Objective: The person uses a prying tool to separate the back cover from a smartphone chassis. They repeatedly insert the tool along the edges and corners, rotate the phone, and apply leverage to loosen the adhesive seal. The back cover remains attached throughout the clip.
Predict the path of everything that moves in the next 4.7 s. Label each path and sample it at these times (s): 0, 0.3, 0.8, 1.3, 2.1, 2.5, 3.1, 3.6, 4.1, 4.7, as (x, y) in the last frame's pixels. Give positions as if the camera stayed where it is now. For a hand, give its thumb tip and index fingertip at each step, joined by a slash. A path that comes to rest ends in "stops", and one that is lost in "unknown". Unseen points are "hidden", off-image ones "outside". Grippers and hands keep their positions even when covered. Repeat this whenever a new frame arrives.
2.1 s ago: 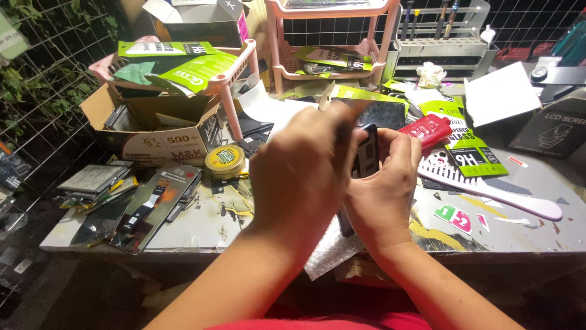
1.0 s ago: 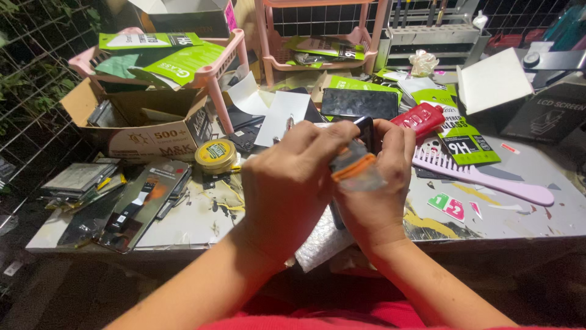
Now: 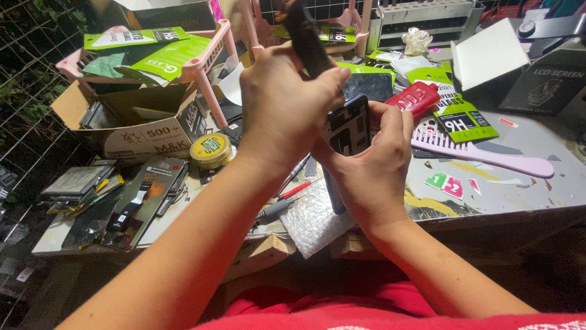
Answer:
black smartphone chassis: (348, 148) (346, 150) (365, 112) (363, 163) (333, 148) (331, 155) (328, 161) (335, 170) (345, 166) (348, 163)
black and orange prying tool: (309, 46) (300, 82) (241, 113) (307, 176) (231, 103) (230, 116) (226, 128) (270, 133) (239, 132) (229, 134)
left hand: (342, 70)/(330, 76) (335, 90)/(327, 101) (260, 103)/(267, 126) (318, 190)/(322, 189) (278, 105)/(253, 104) (274, 121)/(233, 97) (271, 132)/(231, 111) (300, 145)/(267, 104) (286, 134)/(256, 119) (279, 128)/(249, 120)
right hand: (310, 139)/(367, 112) (309, 143)/(365, 111) (323, 158)/(337, 81) (333, 208)/(331, 134) (301, 183)/(322, 111) (304, 192)/(321, 119) (299, 194)/(318, 126) (306, 201)/(324, 140) (321, 203)/(350, 131) (321, 201)/(353, 132)

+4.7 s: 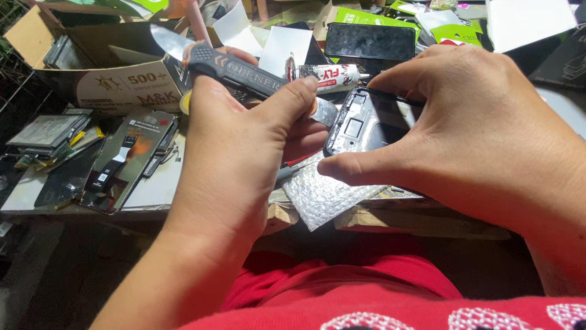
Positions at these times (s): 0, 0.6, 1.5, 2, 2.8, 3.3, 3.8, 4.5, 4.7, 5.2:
black smartphone chassis: (380, 128) (356, 161) (388, 164) stops
black and orange prying tool: (247, 77) (213, 136) hidden hidden (239, 170) stops
gray precision screwdriver: (273, 179) (273, 179) (317, 124) (334, 125) (341, 116) hidden hidden hidden (340, 136) (334, 132)
left hand: (308, 76)/(266, 65) (233, 154)/(212, 135) (312, 140)/(306, 121) (318, 148)/(327, 122) (325, 136)/(305, 123) (331, 132)/(319, 124) (313, 132)/(309, 129) (324, 122)/(323, 114) (324, 138)/(341, 110) (322, 146)/(325, 110)
right hand: (346, 171)/(387, 91) (342, 195)/(341, 131) (334, 209)/(334, 170) (334, 214)/(337, 169) (331, 216)/(337, 168) (335, 244)/(333, 190) (333, 241)/(337, 189) stops

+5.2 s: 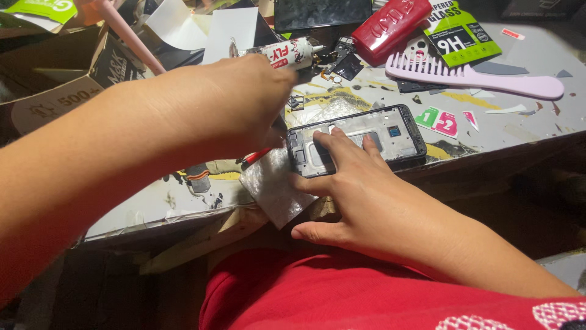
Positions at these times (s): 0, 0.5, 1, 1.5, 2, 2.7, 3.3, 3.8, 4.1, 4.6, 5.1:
black smartphone chassis: (358, 141) (359, 141) (335, 154) (335, 154) (335, 154) (335, 154) (335, 154) (335, 154) (329, 150) (307, 111) (316, 133)
black and orange prying tool: (197, 172) (197, 172) (197, 172) (197, 172) (197, 172) (197, 172) (197, 172) (197, 172) (179, 148) (138, 97) (208, 63)
gray precision screwdriver: (279, 126) (250, 126) (218, 126) (151, 154) (170, 192) (181, 198) (192, 204) stops
left hand: (274, 141)/(272, 101) (276, 139)/(245, 127) (246, 126)/(223, 129) (181, 149)/(171, 152) (206, 175)/(182, 175) (256, 184)/(243, 151) (219, 176)/(173, 146) (195, 168)/(149, 158) (184, 170)/(177, 165) (195, 88)/(194, 86) (241, 60)/(238, 71)
right hand: (300, 239)/(297, 188) (300, 237)/(295, 188) (306, 144)/(304, 133) (293, 155)/(292, 150) (287, 153)/(293, 144) (286, 160)/(296, 145) (290, 109)/(294, 102) (288, 138)/(297, 118) (310, 206)/(286, 136) (275, 166)/(282, 75) (298, 190)/(277, 103)

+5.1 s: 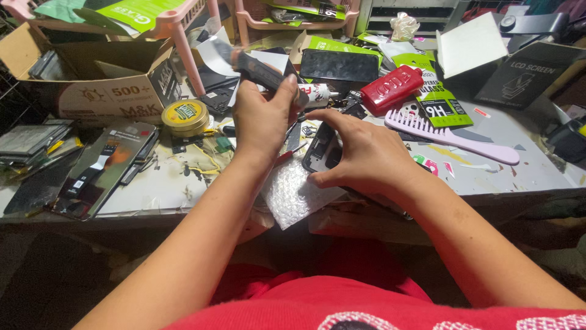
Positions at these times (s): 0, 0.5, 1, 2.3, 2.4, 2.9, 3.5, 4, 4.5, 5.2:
black smartphone chassis: (328, 151) (341, 143) (324, 151) (333, 167) hidden (346, 123) (388, 107) (374, 106) (387, 105) (395, 164)
black and orange prying tool: (266, 75) (267, 71) (267, 85) (269, 56) (265, 61) (293, 10) (333, 29) (355, 22) (366, 48) (431, 79)
left hand: (290, 79)/(283, 87) (305, 84)/(301, 84) (303, 98)/(295, 94) (311, 69)/(310, 84) (305, 70)/(311, 84) (328, 28)/(336, 31) (362, 51)/(361, 64) (373, 51)/(349, 36) (359, 78)/(357, 43) (392, 79)/(405, 51)
right hand: (316, 185)/(311, 114) (310, 157)/(335, 111) (306, 167)/(331, 114) (297, 163)/(335, 94) (295, 164)/(333, 89) (290, 121)/(365, 66) (309, 120)/(388, 77) (313, 120)/(380, 83) (314, 116)/(382, 93) (331, 101)/(370, 84)

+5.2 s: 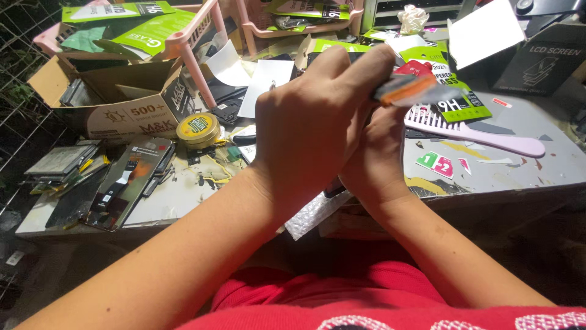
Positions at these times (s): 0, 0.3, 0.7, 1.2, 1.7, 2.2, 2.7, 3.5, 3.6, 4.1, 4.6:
black smartphone chassis: (335, 188) (343, 133) (348, 131) (350, 130) (350, 130) (351, 133) (352, 128) (333, 125) (324, 117) (358, 162) (380, 202)
black and orange prying tool: (394, 91) (347, 16) (349, 13) (348, 15) (313, 31) (316, 105) (340, 61) (261, 56) (238, 62) (262, 164) (267, 158)
bubble wrap pouch: (311, 215) (311, 215) (311, 215) (311, 215) (311, 215) (311, 215) (311, 215) (306, 203) (314, 200) (312, 191) (312, 191)
left hand: (374, 86)/(382, 57) (364, 41)/(347, 30) (369, 39)/(362, 60) (370, 43)/(363, 59) (327, 6)/(329, 27) (332, 110)/(331, 93) (339, 89)/(329, 60) (299, 71)/(297, 81) (278, 74)/(280, 82) (273, 181)/(261, 175) (331, 187)/(336, 193)
right hand: (323, 110)/(359, 90) (301, 131)/(377, 95) (308, 128)/(383, 86) (306, 126)/(384, 81) (304, 131)/(387, 82) (308, 138)/(385, 86) (305, 127)/(385, 85) (301, 131)/(361, 69) (296, 127)/(344, 52) (333, 196)/(288, 88) (353, 244)/(310, 114)

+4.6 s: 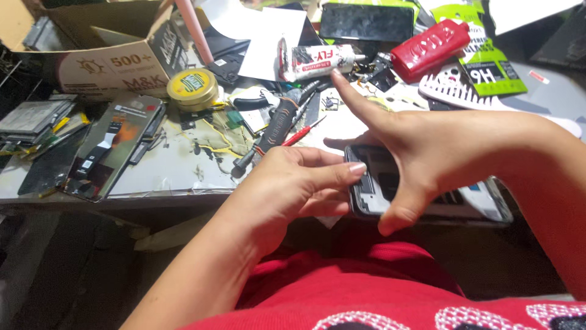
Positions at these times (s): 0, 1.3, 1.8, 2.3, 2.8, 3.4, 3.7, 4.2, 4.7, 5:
black smartphone chassis: (412, 188) (429, 174) (413, 154) (406, 147) (365, 167) (397, 155) (371, 162) (373, 184) (344, 155) (339, 121)
black and orange prying tool: (278, 126) (280, 124) (274, 20) (335, 39) (326, 76) (278, 41) (323, 84) (289, 108) (261, 107) (220, 91)
left hand: (355, 167)/(356, 173) (273, 150)/(254, 133) (333, 41)/(311, 37) (382, 60)/(347, 19) (368, 79)/(364, 66) (316, 46)/(325, 85) (365, 124)/(346, 130) (335, 145)/(315, 145) (321, 143)/(303, 142) (297, 117)/(262, 116)
right hand: (376, 234)/(333, 74) (411, 224)/(397, 20) (386, 192)/outside (364, 173)/outside (342, 192)/(414, 26) (356, 173)/outside (354, 195)/(384, 3) (366, 225)/(345, 45) (345, 209)/(286, 19) (345, 104)/outside

